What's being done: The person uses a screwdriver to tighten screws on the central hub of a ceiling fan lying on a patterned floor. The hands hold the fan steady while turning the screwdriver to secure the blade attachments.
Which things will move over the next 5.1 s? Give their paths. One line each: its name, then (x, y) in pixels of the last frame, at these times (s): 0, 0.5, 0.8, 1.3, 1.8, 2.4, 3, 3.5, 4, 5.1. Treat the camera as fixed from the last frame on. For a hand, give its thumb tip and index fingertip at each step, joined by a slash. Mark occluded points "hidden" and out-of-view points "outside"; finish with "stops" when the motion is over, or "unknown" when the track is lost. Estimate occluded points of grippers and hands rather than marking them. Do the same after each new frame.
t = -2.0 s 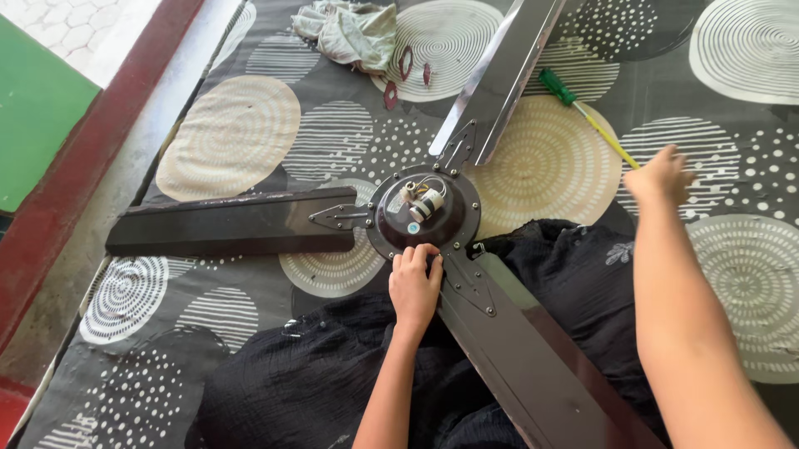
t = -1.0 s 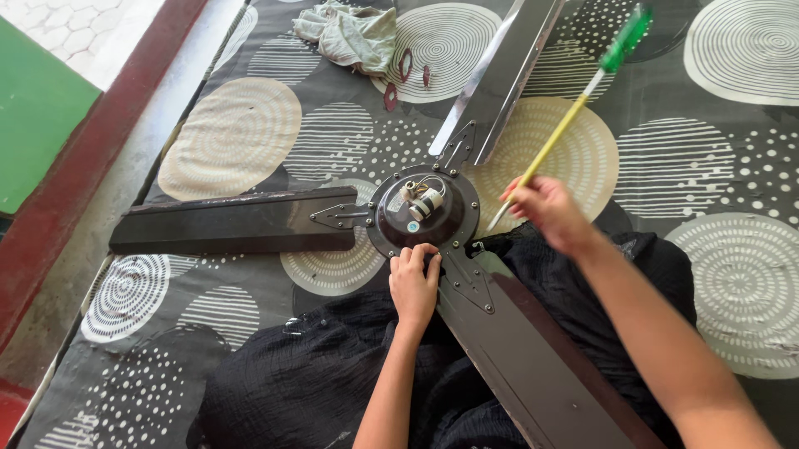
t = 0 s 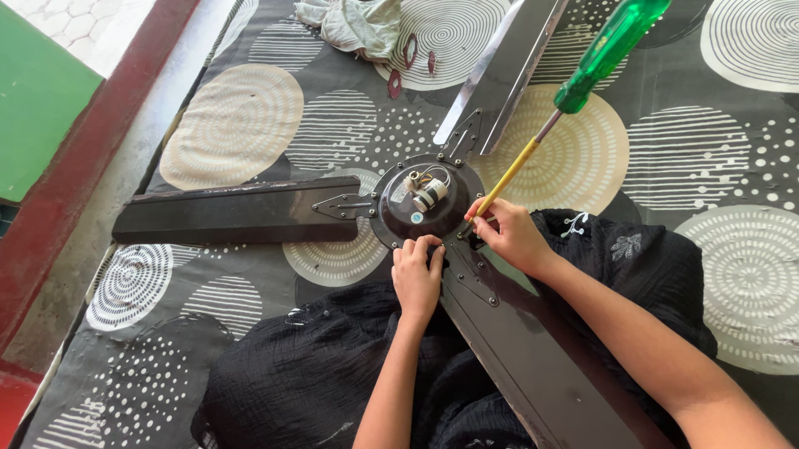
long screwdriver with green handle and yellow shaft: (536, 142) (524, 156) (501, 154) (599, 199) (623, 216) (509, 141) (523, 180) (517, 192) (514, 195) (512, 198)
left hand: (443, 249)/(438, 244) (444, 249)/(439, 244) (448, 217)/(441, 210) (552, 195)/(546, 172) (561, 240)/(553, 234) (489, 189)/(509, 196) (430, 241)/(418, 230) (446, 259)/(443, 246) stops
right hand: (477, 220)/(473, 214) (474, 223)/(470, 216) (471, 227)/(468, 219) (595, 216)/(599, 201) (645, 207)/(654, 211) (670, 137)/(639, 110) (608, 110)/(558, 135) (612, 128)/(556, 155) (603, 135)/(549, 159) (599, 134)/(550, 159)

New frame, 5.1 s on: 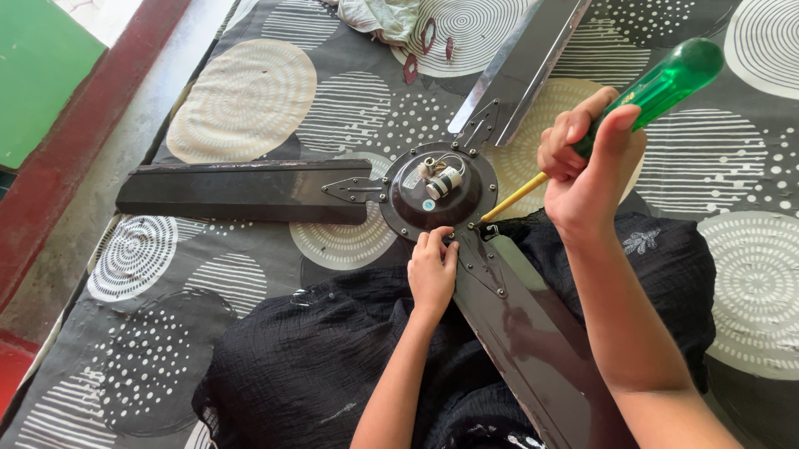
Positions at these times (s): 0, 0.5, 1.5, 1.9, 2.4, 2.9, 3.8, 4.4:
long screwdriver with green handle and yellow shaft: (538, 180) (539, 178) (519, 172) (515, 158) (510, 168) (507, 170) (496, 165) (492, 176)
left hand: (457, 245)/(451, 233) (457, 245)/(451, 233) (457, 245)/(451, 233) (456, 245)/(451, 234) (457, 246)/(451, 234) (457, 246)/(451, 234) (456, 248)/(451, 236) (481, 215)/(484, 203)
right hand: (638, 116)/(579, 143) (642, 115)/(581, 144) (571, 100)/(545, 125) (557, 65)/(593, 1) (555, 44)/(555, 31) (549, 37)/(560, 25) (586, 47)/(511, 61) (557, 99)/(511, 71)

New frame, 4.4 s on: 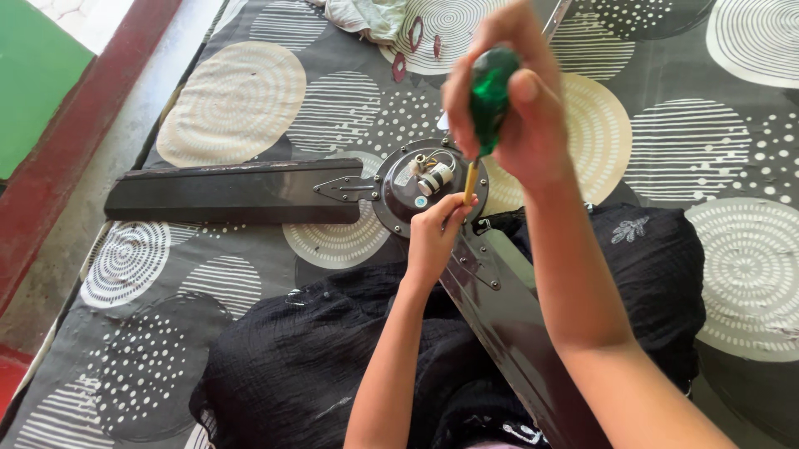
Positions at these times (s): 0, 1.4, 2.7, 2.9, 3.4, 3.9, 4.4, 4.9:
long screwdriver with green handle and yellow shaft: (473, 165) (468, 148) (543, 149) (541, 142) (543, 144) (514, 164) (500, 159) (509, 139)
left hand: (467, 206)/(470, 193) (471, 209)/(452, 203) (461, 232)/(453, 223) (460, 232)/(452, 223) (460, 233)/(452, 224) (460, 229)/(453, 222) (458, 231)/(452, 222) (472, 221)/(465, 209)
right hand: (522, 83)/(480, 59) (454, 202)/(459, 191) (487, 185)/(492, 179) (487, 186)/(492, 181) (486, 188)/(492, 182) (464, 198)/(478, 198) (463, 203)/(471, 198) (472, 197)/(473, 190)

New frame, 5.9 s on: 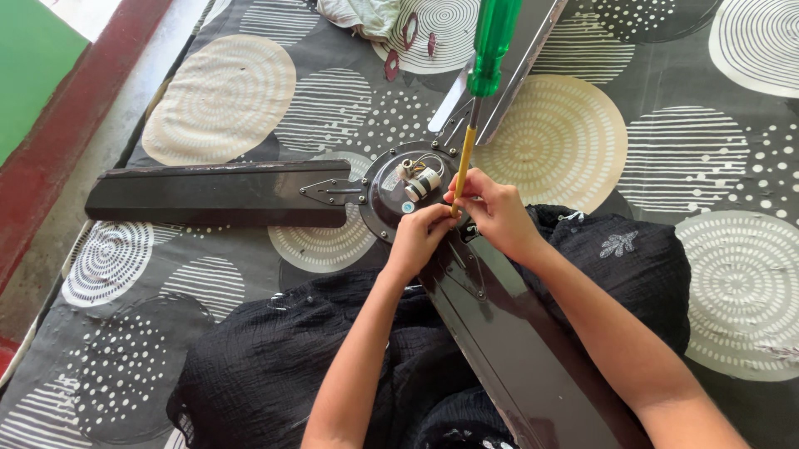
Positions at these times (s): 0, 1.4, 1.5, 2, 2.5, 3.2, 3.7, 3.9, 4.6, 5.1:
long screwdriver with green handle and yellow shaft: (471, 131) (513, 140) (514, 141) (571, 143) (579, 133) (569, 128) (566, 127) (563, 128) (559, 128) (550, 130)
left hand: (454, 221)/(454, 212) (278, 230)/(322, 179) (286, 227)/(334, 175) (323, 227)/(362, 168) (339, 233)/(360, 167) (350, 235)/(367, 169) unknown
right hand: (459, 198)/(454, 187) (469, 196)/(467, 183) (470, 197)/(466, 183) (475, 192)/(481, 178) (490, 177)/(497, 167) (485, 178)/(493, 169) (488, 178)/(495, 168) (485, 178)/(492, 168) (482, 178)/(489, 169) (478, 182)/(482, 172)

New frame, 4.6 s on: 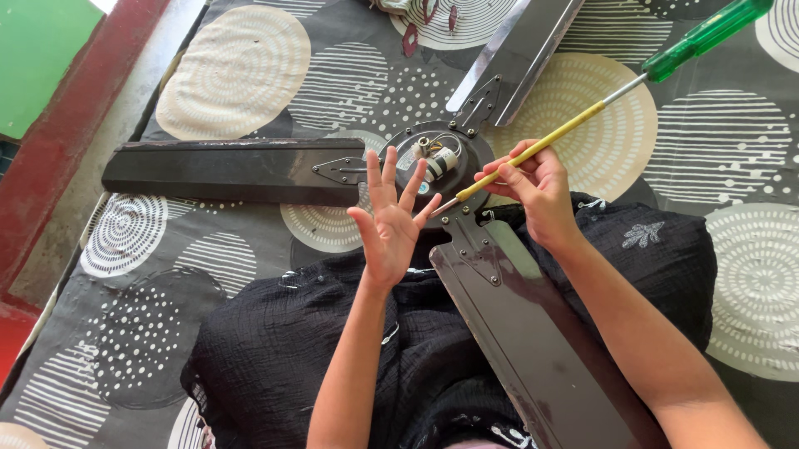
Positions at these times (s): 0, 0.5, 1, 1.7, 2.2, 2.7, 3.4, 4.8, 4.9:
long screwdriver with green handle and yellow shaft: (592, 111) (582, 113) (583, 115) (615, 100) (635, 87) (628, 88) (624, 92) (557, 119) (553, 119)
left hand: (345, 211)/(369, 150) (336, 207)/(365, 154) (334, 206)/(365, 154) (393, 202)/(405, 196) (420, 207)/(429, 204) (421, 213)/(429, 209) (446, 227)/(444, 212) stops
right hand: (506, 164)/(514, 154) (502, 167)/(506, 157) (506, 166)/(511, 155) (541, 156)/(551, 146) (553, 137)/(564, 128) (570, 130)/(579, 122) (542, 138)/(554, 123) (498, 176)/(502, 156) (498, 178)/(502, 158)

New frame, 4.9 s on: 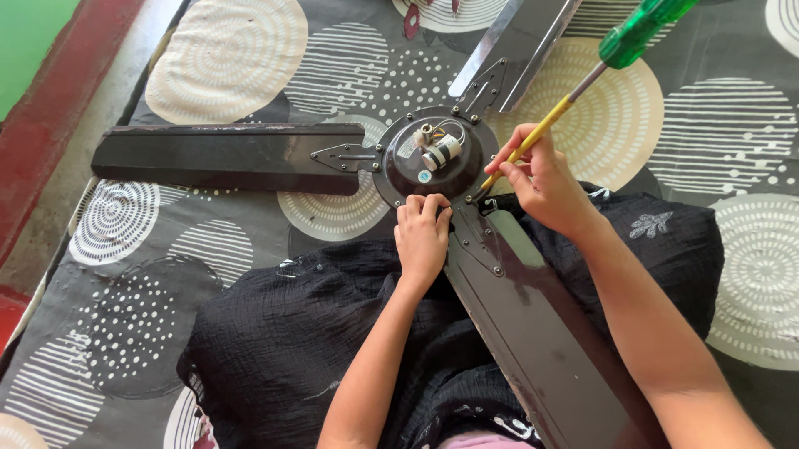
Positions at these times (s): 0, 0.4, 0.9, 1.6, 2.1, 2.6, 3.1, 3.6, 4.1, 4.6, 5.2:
long screwdriver with green handle and yellow shaft: (564, 104) (574, 107) (565, 110) (522, 115) (561, 122) (532, 122) (516, 119) (522, 140) (516, 114) (479, 133) (596, 104)
right hand: (505, 165)/(510, 144) (507, 164)/(514, 143) (503, 167)/(511, 146) (476, 172)/(488, 158) (502, 169)/(508, 156) (489, 174)/(492, 159) (474, 177)/(483, 170) (466, 173)/(492, 177) (481, 181)/(478, 176) (459, 187)/(480, 177) (497, 179)/(500, 173)

